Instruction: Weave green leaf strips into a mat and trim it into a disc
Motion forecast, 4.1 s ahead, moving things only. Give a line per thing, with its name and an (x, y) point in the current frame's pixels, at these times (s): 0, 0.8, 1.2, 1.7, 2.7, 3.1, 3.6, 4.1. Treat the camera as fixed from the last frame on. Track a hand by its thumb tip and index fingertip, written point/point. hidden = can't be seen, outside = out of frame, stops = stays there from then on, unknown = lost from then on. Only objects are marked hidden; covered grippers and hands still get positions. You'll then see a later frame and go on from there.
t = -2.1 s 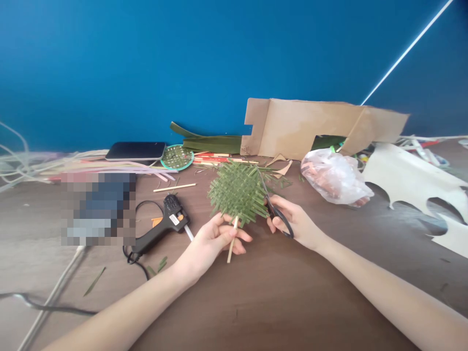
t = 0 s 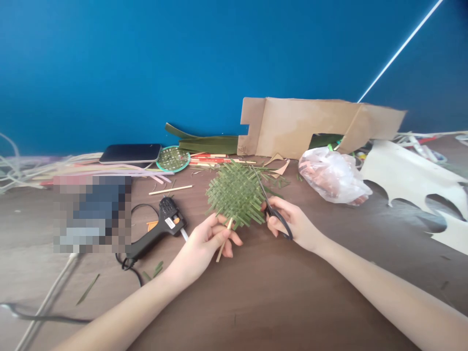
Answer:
right hand: (266, 217)/(263, 213) (271, 216)/(267, 213) (267, 216)/(266, 213) (270, 214)/(261, 211) (275, 223)/(263, 215) (274, 224)/(264, 215) (269, 226)/(264, 216) (265, 229)/(266, 217)

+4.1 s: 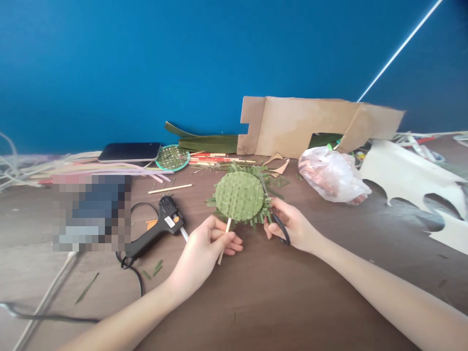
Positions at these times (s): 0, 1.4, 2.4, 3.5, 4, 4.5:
left hand: (238, 231)/(227, 236) (228, 227)/(223, 234) (218, 223)/(217, 232) (220, 226)/(219, 235) stops
right hand: (265, 228)/(266, 216) (269, 221)/(270, 216) (267, 221)/(266, 215) (266, 222)/(271, 218) (268, 221)/(271, 217) (271, 218)/(273, 215)

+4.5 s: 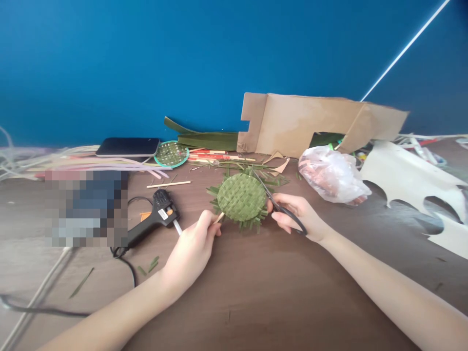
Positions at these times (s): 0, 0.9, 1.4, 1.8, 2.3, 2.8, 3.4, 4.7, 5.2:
woven green leaf fan with stick handle: (242, 198) (244, 201) (245, 202) (246, 203) (248, 204) (249, 206) (250, 208) (251, 212) (248, 207)
black-handled scissors: (274, 203) (275, 204) (276, 205) (277, 205) (280, 204) (280, 205) (280, 205) (279, 205) (281, 197)
right hand: (269, 216)/(271, 214) (270, 218)/(272, 215) (268, 220)/(274, 216) (271, 220)/(275, 216) (275, 217)/(281, 216) (275, 219)/(280, 217) (275, 216)/(281, 217) (275, 215)/(283, 218) (276, 205)/(282, 208)

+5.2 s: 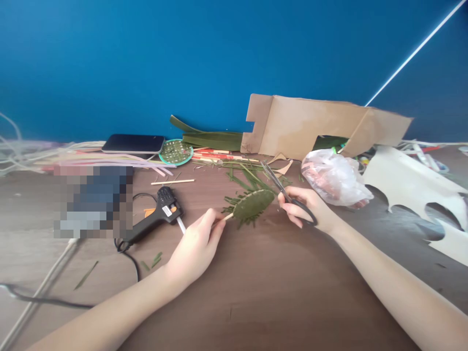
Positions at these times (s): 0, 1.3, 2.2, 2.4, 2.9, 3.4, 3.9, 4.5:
woven green leaf fan with stick handle: (252, 206) (241, 189) (245, 193) (254, 202) (258, 205) (252, 200) (250, 200) (246, 200)
black-handled scissors: (285, 197) (288, 193) (305, 217) (315, 222) (311, 226) (302, 230) (298, 230) (295, 231)
left hand: (221, 222)/(221, 229) (232, 225)/(227, 219) (226, 217)/(226, 216) (229, 222)/(232, 222) (225, 219)/(231, 222) (215, 211)/(220, 212) (214, 209)/(217, 211) (209, 208)/(214, 209)
right hand: (280, 205)/(286, 208) (282, 206)/(284, 208) (318, 236)/(318, 239) (332, 240)/(327, 244) (328, 243)/(324, 248) (315, 248)/(315, 250) (309, 249)/(311, 249) (306, 249)/(310, 248)

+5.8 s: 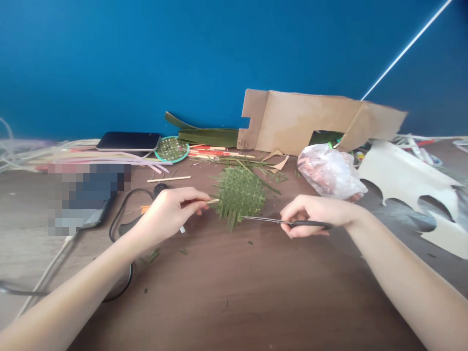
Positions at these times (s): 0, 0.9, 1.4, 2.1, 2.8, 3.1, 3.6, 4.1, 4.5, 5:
right hand: (289, 239)/(295, 238) (289, 236)/(295, 236) (286, 237)/(293, 237) (285, 235)/(294, 235) (285, 235)/(292, 234) (283, 236)/(290, 236) stops

